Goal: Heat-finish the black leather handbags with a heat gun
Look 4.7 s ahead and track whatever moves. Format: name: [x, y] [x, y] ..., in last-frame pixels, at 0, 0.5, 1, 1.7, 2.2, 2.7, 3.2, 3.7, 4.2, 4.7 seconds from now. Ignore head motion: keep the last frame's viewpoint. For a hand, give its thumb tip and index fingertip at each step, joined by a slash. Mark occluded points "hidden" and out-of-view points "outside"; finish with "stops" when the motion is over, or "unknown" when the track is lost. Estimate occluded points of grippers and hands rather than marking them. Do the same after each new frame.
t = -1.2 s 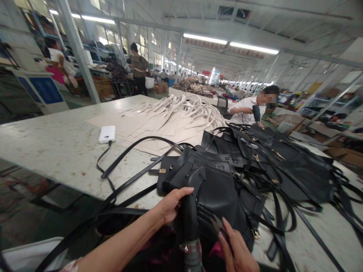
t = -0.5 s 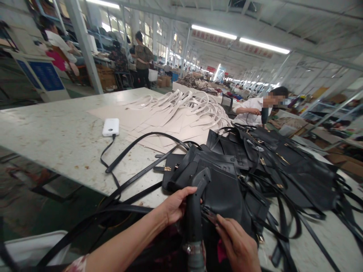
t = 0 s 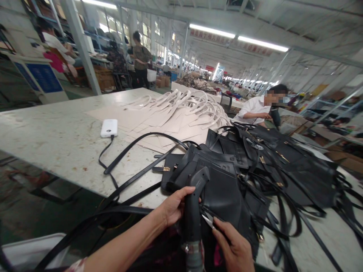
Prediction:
metal thread snips: [208, 220] [209, 219] [209, 219] [209, 219] [205, 217] [209, 218] [208, 221] [208, 220] [206, 219] [213, 234]
left hand: [194, 189]/[198, 197] [194, 190]/[198, 198] [193, 190]/[199, 201] [192, 190]/[199, 201] [192, 191]/[199, 202] [193, 191]/[200, 201] [193, 191]/[200, 204] [193, 191]/[200, 202] [192, 190]/[199, 202] [191, 189]/[197, 199]
right hand: [216, 233]/[212, 222] [214, 231]/[211, 220] [215, 227]/[210, 223] [216, 230]/[210, 225] [213, 227]/[207, 222] [216, 230]/[212, 224] [216, 229]/[211, 229] [215, 229]/[211, 226] [214, 228]/[210, 228] [218, 244]/[216, 237]

